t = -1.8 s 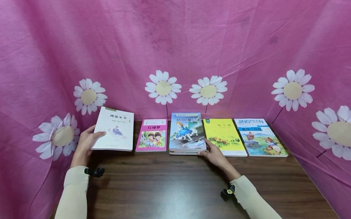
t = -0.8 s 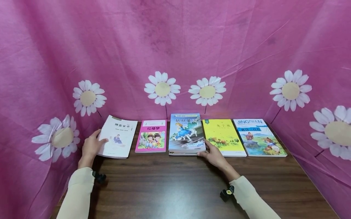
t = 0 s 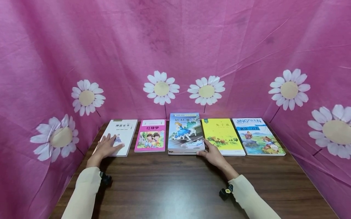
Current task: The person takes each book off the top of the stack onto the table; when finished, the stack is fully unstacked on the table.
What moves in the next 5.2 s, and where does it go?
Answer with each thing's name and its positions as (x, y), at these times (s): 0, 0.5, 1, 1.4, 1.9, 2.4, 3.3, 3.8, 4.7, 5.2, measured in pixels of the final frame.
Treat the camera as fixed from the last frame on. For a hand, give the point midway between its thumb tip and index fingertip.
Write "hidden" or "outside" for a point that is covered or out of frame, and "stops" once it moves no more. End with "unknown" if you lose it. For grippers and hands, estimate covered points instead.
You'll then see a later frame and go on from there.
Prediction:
blue book with a girl in a blue dress: (185, 131) (185, 131) (185, 131) (185, 131) (185, 131) (186, 131) (184, 130) (181, 132) (172, 134) (164, 132)
left hand: (121, 141) (122, 140) (130, 132) (150, 129) (170, 129) (176, 134) (176, 133) (173, 128) (167, 126) (157, 125)

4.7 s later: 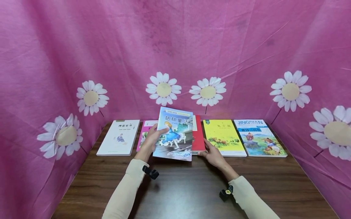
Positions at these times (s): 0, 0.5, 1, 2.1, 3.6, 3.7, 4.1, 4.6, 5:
blue book with a girl in a blue dress: (174, 134) (165, 132) (154, 132) (123, 142) (100, 174) (100, 177) (101, 181) (102, 186) (103, 185)
left hand: (169, 126) (159, 125) (147, 124) (116, 134) (96, 167) (97, 170) unknown

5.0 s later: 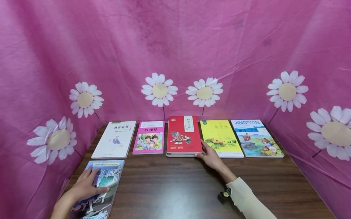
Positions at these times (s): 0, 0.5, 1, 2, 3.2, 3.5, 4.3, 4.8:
blue book with a girl in a blue dress: (96, 190) (81, 196) stops
left hand: (104, 180) (107, 171) (124, 154) (162, 132) (174, 136) (174, 136) (172, 136) (171, 131)

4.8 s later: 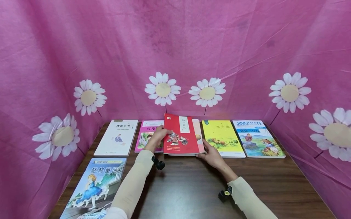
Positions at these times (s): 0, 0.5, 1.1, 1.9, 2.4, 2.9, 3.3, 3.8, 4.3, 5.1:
red book with a white title strip: (180, 134) (175, 135) (170, 134) (162, 136) (156, 140) (150, 145) (147, 150) (143, 162) (143, 177) (146, 186)
left hand: (173, 130) (170, 128) (164, 127) (157, 126) (151, 130) (146, 135) (143, 139) (138, 149) (139, 163) (140, 177)

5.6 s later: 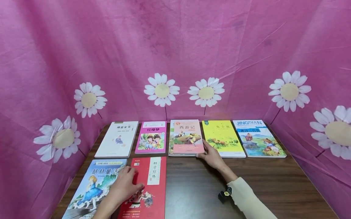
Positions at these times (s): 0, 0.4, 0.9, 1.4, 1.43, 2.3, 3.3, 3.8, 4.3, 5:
left hand: (143, 181) (151, 185) (150, 185) (151, 171) (152, 169) (173, 147) (176, 148) stops

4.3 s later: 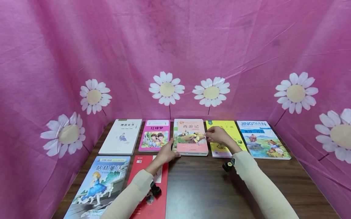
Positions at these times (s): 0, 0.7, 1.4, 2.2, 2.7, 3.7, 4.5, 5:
light pink Journey to the West book: (191, 135) (193, 135) (195, 135) (200, 135) (205, 135) (208, 140) (208, 149) (206, 160)
right hand: (210, 134) (207, 137) (210, 135) (214, 131) (218, 130) (223, 135) (223, 143) (221, 153)

